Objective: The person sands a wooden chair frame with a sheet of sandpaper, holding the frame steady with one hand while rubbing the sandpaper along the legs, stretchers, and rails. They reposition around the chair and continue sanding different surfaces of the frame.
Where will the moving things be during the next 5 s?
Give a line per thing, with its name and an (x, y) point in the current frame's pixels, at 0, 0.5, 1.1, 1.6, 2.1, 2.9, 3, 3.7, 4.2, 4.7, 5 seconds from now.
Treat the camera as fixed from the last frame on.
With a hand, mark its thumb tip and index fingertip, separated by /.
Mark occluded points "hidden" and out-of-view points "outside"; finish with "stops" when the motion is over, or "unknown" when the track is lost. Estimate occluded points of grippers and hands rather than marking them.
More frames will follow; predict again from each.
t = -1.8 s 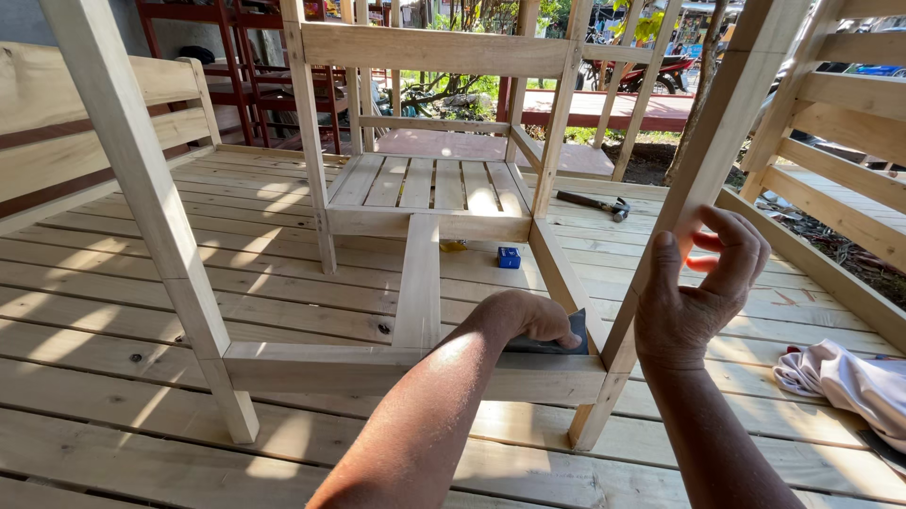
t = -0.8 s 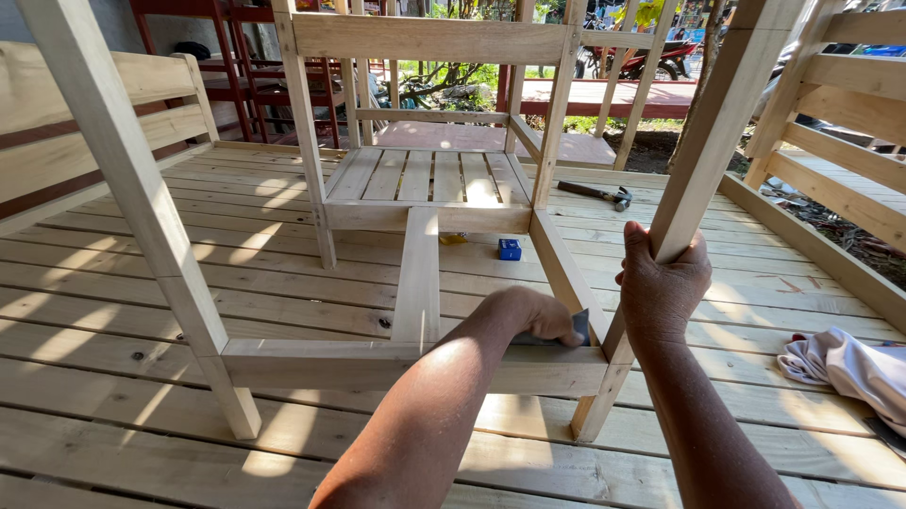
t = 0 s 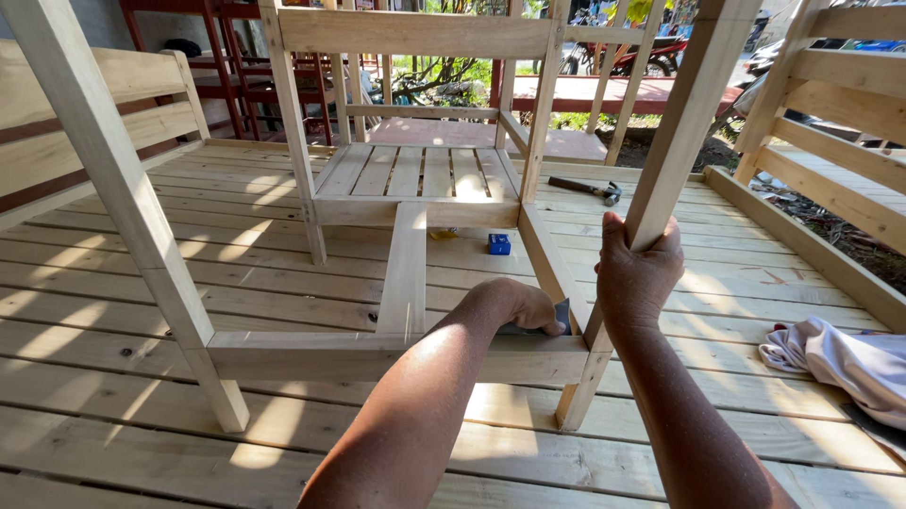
dark sandpaper sheet: (549, 322) (538, 323) (539, 322) (504, 392) (521, 306) (477, 418) (453, 419) (528, 413) (526, 414) (511, 404) (508, 397)
left hand: (560, 330)/(544, 310) (559, 332)/(541, 318) (559, 333)/(538, 316) (536, 342)/(514, 333) (563, 288)/(543, 304) (514, 435)/(527, 402) (505, 406)/(506, 391) (544, 387)/(544, 383) (537, 388)/(538, 383) (535, 379)/(537, 373) (533, 375)/(529, 374)
right hand: (608, 211)/(630, 225) (596, 217)/(615, 230) (596, 216)/(619, 228) (598, 217)/(621, 225) (600, 214)/(623, 225) (596, 217)/(617, 226) (594, 215)/(617, 224) (590, 211)/(618, 216) (567, 219)/(596, 208) (565, 216)/(591, 217) (565, 216)/(592, 218)

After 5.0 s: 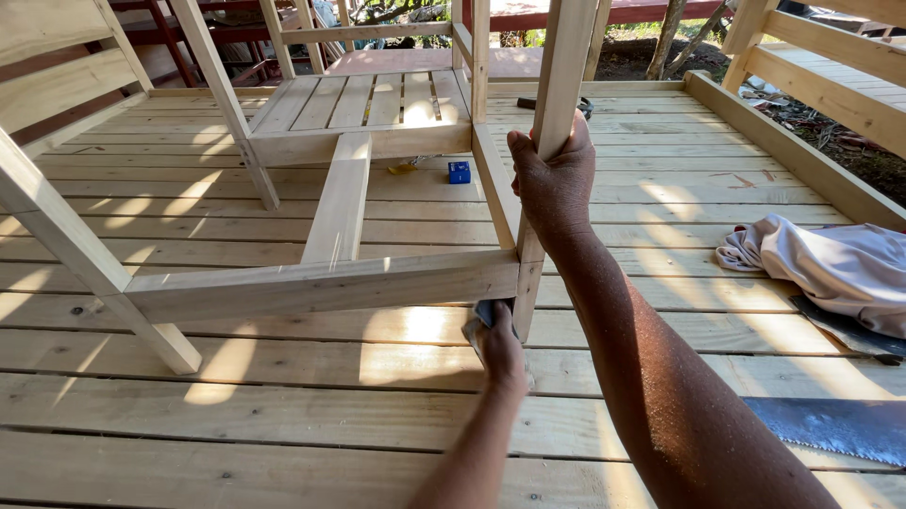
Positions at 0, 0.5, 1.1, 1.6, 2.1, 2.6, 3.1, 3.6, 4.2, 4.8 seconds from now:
dark sandpaper sheet: (480, 325) (489, 310) (496, 340) (497, 338) (494, 312) (486, 324) (492, 328) (489, 331) (510, 323) (516, 322)
left hand: (502, 302)/(501, 302) (502, 295)/(494, 302) (509, 313)/(510, 312) (509, 309)/(509, 305) (504, 297)/(504, 301) (508, 300)/(516, 315) (505, 305)/(506, 309) (511, 303)/(510, 311) (518, 294)/(520, 287) (521, 294)/(520, 294)
right hand: (510, 131)/(538, 130) (507, 134)/(534, 127) (511, 132)/(537, 129) (513, 134)/(540, 127) (519, 133)/(544, 125) (521, 133)/(545, 124) (520, 136)/(543, 135) (524, 134)/(548, 129) (533, 136)/(556, 136) (533, 135)/(556, 139)

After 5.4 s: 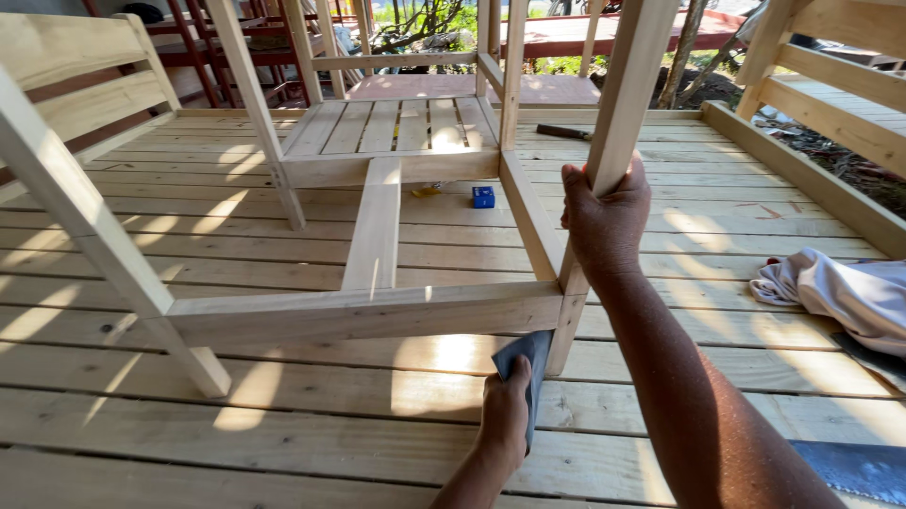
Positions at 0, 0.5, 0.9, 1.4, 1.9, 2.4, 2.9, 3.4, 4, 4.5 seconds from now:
dark sandpaper sheet: (527, 368) (449, 333) (387, 318) (327, 304) (299, 300) (155, 277) (289, 299) (255, 202) outside outside
wooden furniture frame: (388, 168) (388, 166) (382, 167) (373, 167) (364, 161) (249, 125) (235, 152) (322, 164) (321, 151) (321, 151)
left hand: (521, 353)/(525, 366) (502, 376)/(497, 313) (421, 316)/(419, 290) (383, 302)/(364, 269) (352, 296)/(336, 265) (186, 254)/(169, 231) (331, 296)/(305, 247) (288, 203)/(244, 149) (295, 12)/outside outside
right hand: (567, 164)/(592, 167) (562, 170)/(584, 174) (568, 172)/(590, 179) (578, 189)/(596, 200) (553, 201)/(561, 212) (298, 239)/(327, 240) (325, 252)/(313, 253) (336, 310)/(329, 286) (359, 178)/(310, 199) (360, 44)/(272, 57)

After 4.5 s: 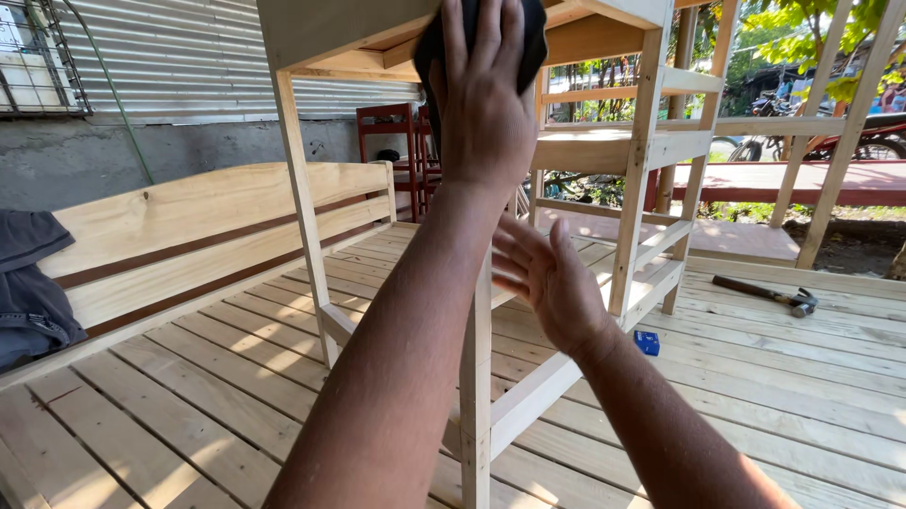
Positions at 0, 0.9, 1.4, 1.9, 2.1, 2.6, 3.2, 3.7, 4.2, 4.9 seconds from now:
dark sandpaper sheet: (478, 49) outside outside (463, 11) (472, 50) (466, 49) (482, 271) (480, 300) (488, 260) (469, 49)
wooden furniture frame: (521, 300) (521, 300) (521, 300) (521, 300) (521, 300) (521, 300) (521, 300) (515, 292) (547, 299) (525, 288)
left hand: (525, 66)/(517, 1) outside outside unknown
right hand: (564, 216)/(496, 216) (619, 69)/(538, 98) outside outside outside outside (517, 4)/(510, 17) (509, 51)/(508, 55) (573, 39)/(542, 70) outside

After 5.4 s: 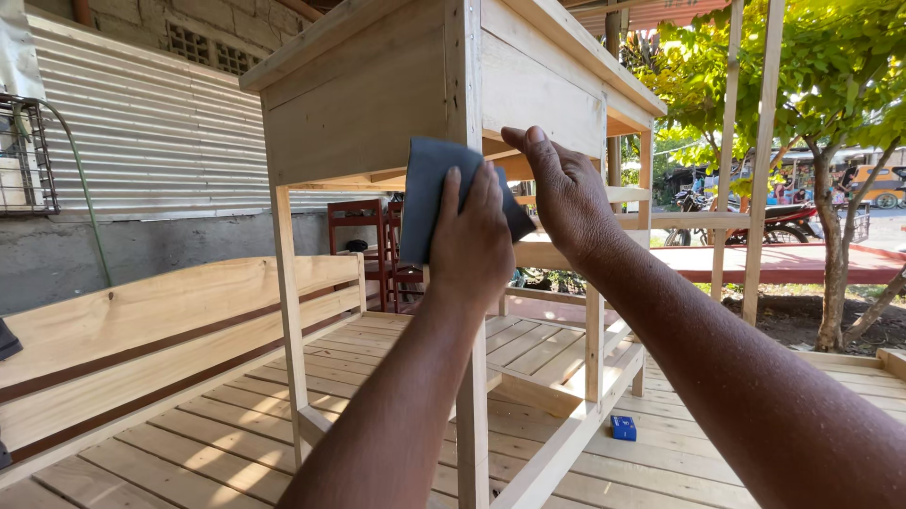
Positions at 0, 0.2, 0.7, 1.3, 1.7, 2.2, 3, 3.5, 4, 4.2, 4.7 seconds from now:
dark sandpaper sheet: (453, 198) (450, 262) (468, 238) (460, 166) (469, 246) (471, 319) (477, 473) outside (485, 482) (461, 387) (447, 405)
left hand: (501, 248)/(487, 210) (499, 282)/(497, 235) (510, 263)/(512, 218) (492, 212)/(504, 167) (506, 271)/(517, 234) (508, 355)/(512, 309) (513, 486)/(513, 435) outside/(511, 475) (528, 488)/(512, 436) (492, 429)/(465, 385) (456, 411)/(471, 408)
right hand: (536, 133)/(509, 136) (550, 131)/(517, 141) (546, 128)/(511, 151) (552, 119)/(517, 146) (546, 126)/(518, 155) (526, 180)/(500, 190) (501, 273)/(478, 274) (527, 309)/(502, 314) (524, 313)/(500, 303) (529, 321)/(503, 314) (534, 336)/(514, 329)

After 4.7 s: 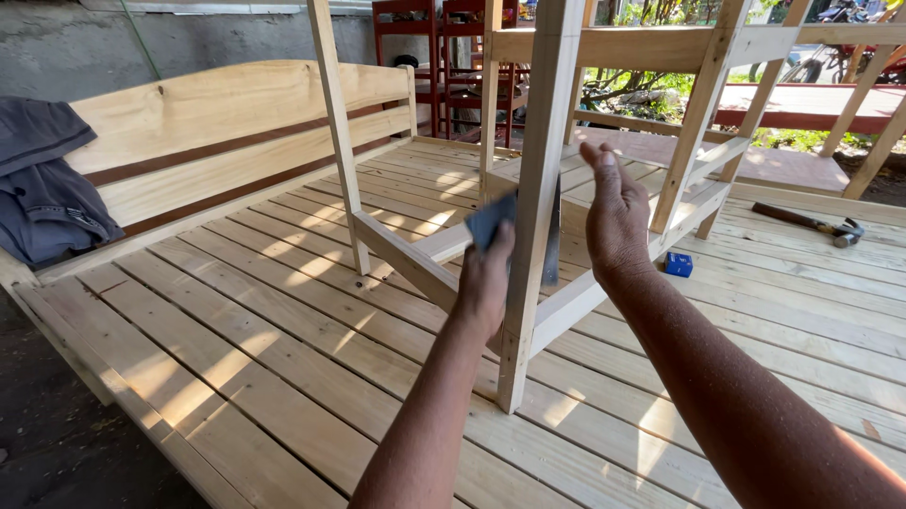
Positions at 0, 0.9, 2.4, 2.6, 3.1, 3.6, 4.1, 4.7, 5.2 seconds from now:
dark sandpaper sheet: (498, 223) (520, 276) (480, 355) (473, 373) (480, 369) (474, 363) (480, 342) (503, 350) (474, 316)
wooden furniture frame: (566, 209) (548, 205) (545, 206) (545, 204) (548, 205) (550, 208) stops
left hand: (508, 229)/(522, 229) (542, 292)/(525, 267) (489, 348)/(499, 352) (478, 357)/(489, 358) (486, 363)/(493, 367) (492, 357)/(500, 355) (507, 339)/(493, 332) (522, 340)/(488, 320) (495, 317)/(474, 302)
right hand: (609, 152)/(583, 147) (580, 192)/(539, 194) (539, 197)/(517, 202) (535, 196)/(514, 202) (537, 195)/(516, 200) (534, 197)/(515, 204) (534, 198)/(515, 203) (534, 198)/(516, 206) (539, 200)/(520, 208)

